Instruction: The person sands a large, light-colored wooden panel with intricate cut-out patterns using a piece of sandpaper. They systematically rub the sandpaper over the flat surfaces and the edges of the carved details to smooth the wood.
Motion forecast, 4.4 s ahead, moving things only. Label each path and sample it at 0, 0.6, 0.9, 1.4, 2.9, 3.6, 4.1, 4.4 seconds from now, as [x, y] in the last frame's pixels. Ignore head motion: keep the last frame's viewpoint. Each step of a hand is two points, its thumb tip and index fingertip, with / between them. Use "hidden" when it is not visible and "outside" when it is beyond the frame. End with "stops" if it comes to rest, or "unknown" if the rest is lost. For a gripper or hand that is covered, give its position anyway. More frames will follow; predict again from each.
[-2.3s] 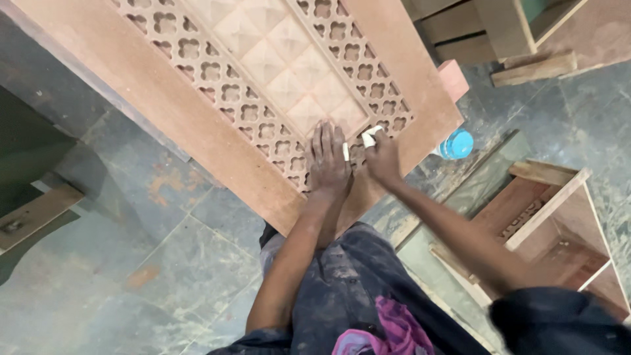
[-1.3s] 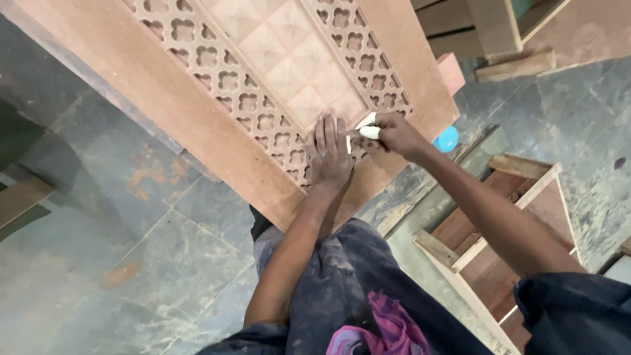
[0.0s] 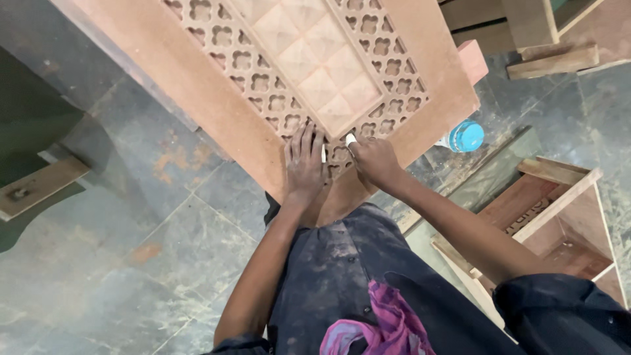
small folded dark gray sandpaper: [350, 136] [400, 128] [385, 131] [379, 125] [340, 150] [332, 126] [331, 133] [331, 132]
left hand: [324, 158]/[319, 130] [314, 155]/[310, 138] [315, 156]/[311, 137] [317, 158]/[315, 136] [310, 152]/[306, 134] [315, 148]/[312, 136] stops
right hand: [352, 156]/[353, 155] [403, 136]/[396, 129] [388, 139]/[385, 131] [380, 146]/[380, 144] [343, 160]/[342, 156] [333, 138]/[334, 129] [333, 143]/[335, 139] [328, 144]/[333, 141]

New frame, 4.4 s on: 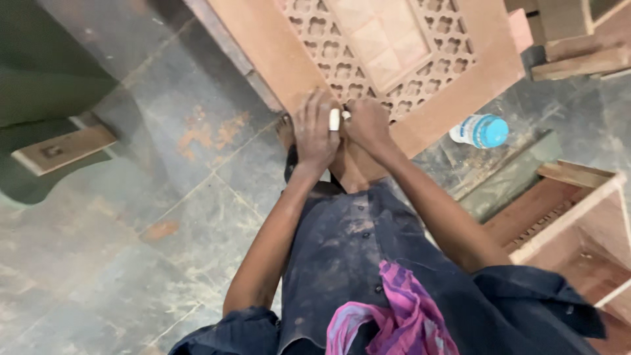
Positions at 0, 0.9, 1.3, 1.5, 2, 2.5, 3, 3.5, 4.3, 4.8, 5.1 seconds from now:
small folded dark gray sandpaper: [345, 108] [396, 125] [401, 115] [423, 108] [483, 51] [480, 20] [487, 23] [477, 48] [467, 34] stops
left hand: [331, 119]/[328, 104] [349, 126]/[342, 103] [390, 109]/[399, 114] [408, 101]/[414, 93] [442, 77]/[446, 64] [442, 86]/[443, 76] [444, 72]/[442, 57] [491, 57]/[493, 26] [456, 36]/[459, 2] [444, 23]/outside [438, 33]/[429, 4]
right hand: [341, 121]/[346, 118] [396, 127]/[392, 129] [417, 123]/[412, 109] [430, 116]/[426, 102] [500, 51]/[492, 47] [499, 19]/[484, 23] [492, 26]/[490, 40] [500, 43]/[481, 41] [476, 39]/[467, 37] [477, 46]/[468, 45] [476, 41]/[465, 39]

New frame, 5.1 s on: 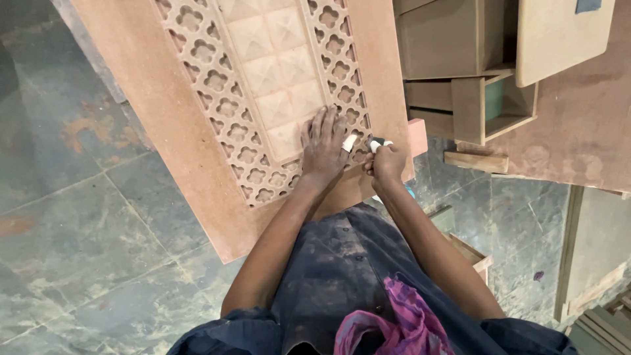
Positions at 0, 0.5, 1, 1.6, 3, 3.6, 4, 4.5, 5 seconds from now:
small folded dark gray sandpaper: [375, 141] [372, 140] [371, 137] [366, 137] [368, 137] [379, 147] [376, 137] [366, 131] [358, 137]
right hand: [378, 149]/[371, 144] [387, 143]/[375, 142] [378, 142]/[375, 137] [374, 138]/[368, 137] [361, 133]/[361, 131] [385, 143]/[378, 143] [376, 146]/[368, 140] [363, 134]/[360, 138] [356, 139]/[358, 138]

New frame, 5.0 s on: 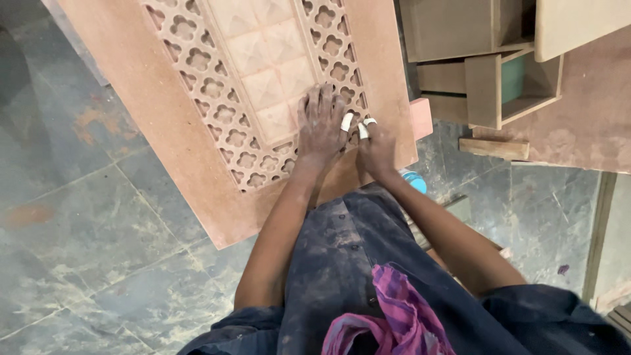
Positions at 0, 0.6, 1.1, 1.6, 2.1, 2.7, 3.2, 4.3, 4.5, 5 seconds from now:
small folded dark gray sandpaper: [364, 122] [385, 109] [369, 117] [375, 113] [369, 117] [368, 119] [367, 114] [364, 111] [372, 109] [396, 139]
left hand: [349, 117]/[340, 95] [335, 113]/[323, 91] [340, 117]/[323, 99] [341, 119]/[323, 97] [341, 120]/[322, 95] [344, 123]/[324, 97] [345, 125]/[326, 100] [341, 119]/[323, 99] [337, 123]/[320, 102] [390, 157]/[384, 138]
right hand: [362, 125]/[364, 124] [380, 120]/[373, 117] [371, 126]/[366, 121] [375, 116]/[370, 112] [370, 125]/[369, 117] [376, 130]/[367, 126] [372, 111]/[369, 111] [371, 107]/[365, 105] [383, 109]/[376, 109] [403, 144]/[395, 145]

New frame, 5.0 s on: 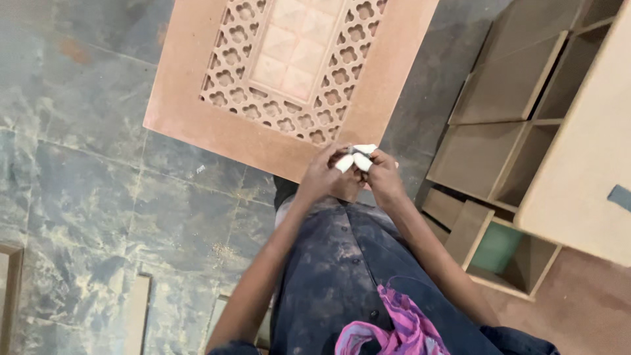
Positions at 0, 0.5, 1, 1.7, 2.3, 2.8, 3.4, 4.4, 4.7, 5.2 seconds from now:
small folded dark gray sandpaper: [355, 152] [360, 156] [315, 138] [359, 115] [361, 93] [311, 119] [263, 109] [294, 48] [287, 52] [296, 57]
left hand: [343, 163]/[347, 146] [349, 161]/[348, 157] [304, 153]/[302, 146] [354, 132]/[340, 117] [372, 108]/[360, 99] [315, 135]/[302, 130] [272, 122]/[258, 108] [299, 65]/[284, 46] [295, 57]/[282, 46] [309, 54]/[293, 43]
right hand: [358, 160]/[352, 157] [365, 158]/[360, 132] [373, 141]/[362, 134] [380, 120]/[371, 108] [385, 77]/[374, 81] [338, 98]/[319, 98] [298, 99]/[277, 99] [305, 31]/[292, 31] [311, 31]/[291, 27] [319, 49]/[300, 53]

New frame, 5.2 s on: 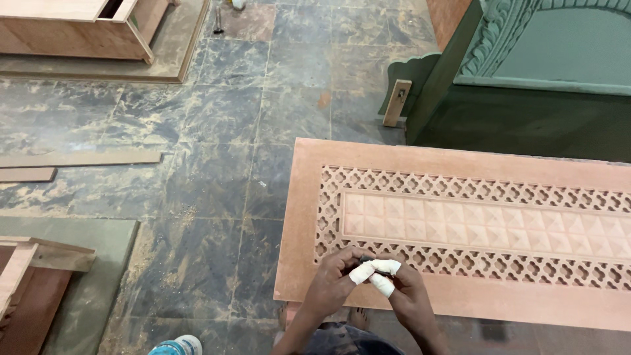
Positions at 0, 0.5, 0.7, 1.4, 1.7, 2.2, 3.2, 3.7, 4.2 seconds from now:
small folded dark gray sandpaper: [367, 262] [373, 268] [377, 272] [399, 291] [389, 299] [342, 272] [338, 284] [345, 277] [348, 271]
left hand: [371, 270]/[374, 259] [370, 268]/[371, 261] [371, 270]/[374, 263] [394, 287]/[393, 287] [383, 296]/[381, 296] [305, 267]/[305, 270] [314, 259]/[310, 252] [314, 255]/[309, 247] [321, 256]/[314, 248]
right hand: [375, 278]/[369, 265] [378, 279]/[371, 269] [381, 280]/[372, 272] [403, 298]/[394, 291] [393, 305]/[387, 299] [350, 280]/[343, 276] [350, 285]/[339, 279] [341, 289]/[343, 276] [363, 280]/[359, 276]

